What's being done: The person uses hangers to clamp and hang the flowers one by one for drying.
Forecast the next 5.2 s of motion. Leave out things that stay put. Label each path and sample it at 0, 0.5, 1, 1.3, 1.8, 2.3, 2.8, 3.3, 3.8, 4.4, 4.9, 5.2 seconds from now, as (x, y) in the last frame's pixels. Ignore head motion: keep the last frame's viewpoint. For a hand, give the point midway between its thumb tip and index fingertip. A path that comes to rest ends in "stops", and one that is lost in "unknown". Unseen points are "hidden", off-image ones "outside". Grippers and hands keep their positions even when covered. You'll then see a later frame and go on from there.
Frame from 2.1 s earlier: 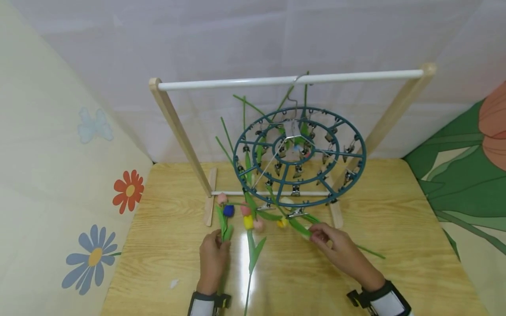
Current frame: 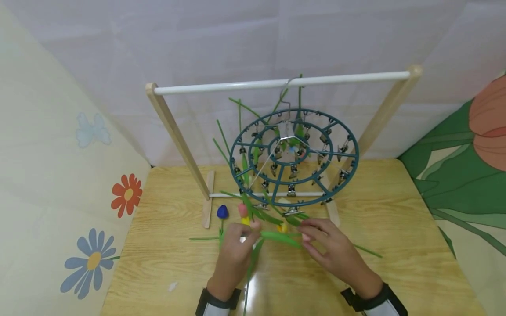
pink artificial tulip: (255, 235) (255, 228) (255, 219) (256, 218) (256, 218) (264, 220) (260, 215) (256, 212) (255, 210) (257, 210) (265, 212) (265, 212)
left hand: (269, 234) (271, 232) (285, 233) (292, 230) (286, 231) (296, 237) (302, 230) (300, 227) (301, 229) (298, 227) (259, 232) (238, 239)
right hand: (310, 237) (311, 236) (310, 238) (304, 240) (343, 210) (334, 200) (324, 215) (314, 221) (310, 220) (309, 218) (321, 217) (338, 209)

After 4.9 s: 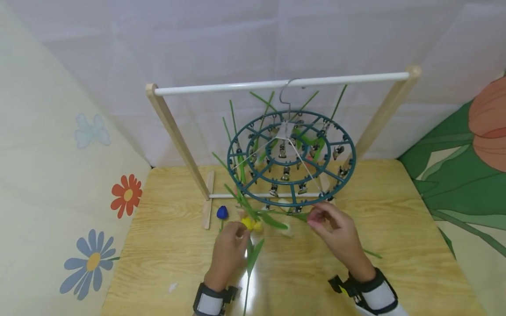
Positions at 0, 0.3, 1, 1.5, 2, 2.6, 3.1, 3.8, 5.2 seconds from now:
blue artificial tulip: (221, 235) (221, 235) (218, 244) (201, 247) (218, 235) (246, 234) (255, 233) (264, 221) (255, 220)
left hand: (259, 232) (237, 239) (225, 244) (215, 242) (234, 239) (269, 240) (283, 239) (288, 237) (285, 242)
right hand: (321, 218) (338, 209) (349, 214) (340, 225) (334, 229) (303, 245) (304, 243) (310, 240) (332, 195)

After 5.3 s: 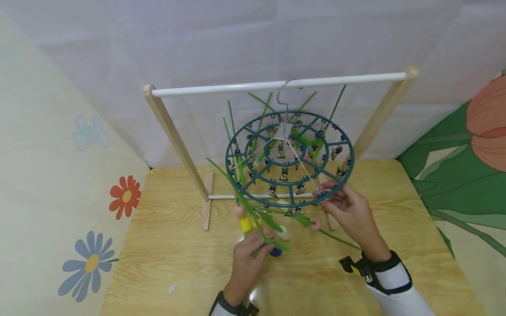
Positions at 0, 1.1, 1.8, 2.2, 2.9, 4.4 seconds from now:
blue artificial tulip: (255, 221) (251, 221) (250, 221) (249, 224) (266, 216) (266, 216)
yellow artificial tulip: (250, 262) (250, 262) (250, 262) (250, 262) (250, 262) (230, 257)
left hand: (284, 243) (283, 234) (284, 232) (284, 233) (266, 238) (246, 257)
right hand: (332, 196) (296, 226) (289, 225) (288, 224) (295, 221) (326, 239)

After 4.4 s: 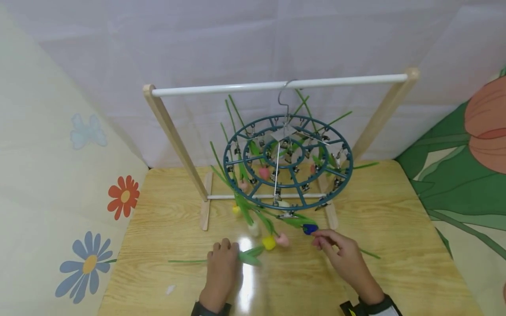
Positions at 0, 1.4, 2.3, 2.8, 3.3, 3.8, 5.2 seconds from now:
yellow artificial tulip: (229, 257) (259, 239) (254, 232) (253, 224) (257, 228) (258, 221) (258, 219)
left hand: (245, 257) (273, 252) (274, 236) (276, 239) (283, 244) (286, 240) (286, 237)
right hand: (325, 238) (300, 252) (330, 225) (328, 207) (316, 223) (298, 229) (294, 226)

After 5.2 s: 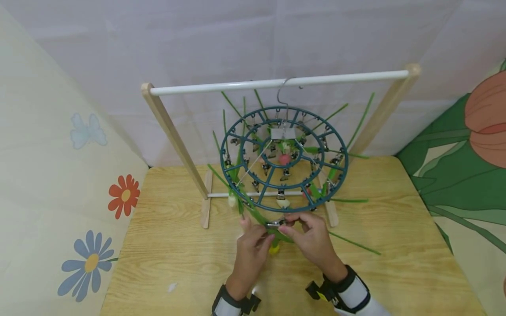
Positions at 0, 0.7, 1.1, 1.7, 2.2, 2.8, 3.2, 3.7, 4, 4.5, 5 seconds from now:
white artificial tulip: (328, 232) (328, 232) (328, 232) (326, 232) (338, 236) (329, 234) (319, 233) (299, 230) (269, 228) (260, 224) (263, 220)
left hand: (286, 235) (280, 230) (274, 227) (277, 238) (290, 245) (302, 245) (296, 242) (284, 236) (283, 237) (288, 240) (296, 236)
right hand: (293, 224) (300, 225) (331, 225) (336, 232) (342, 238) (325, 240) (314, 239) (329, 236) (328, 206) (316, 208) (308, 221)

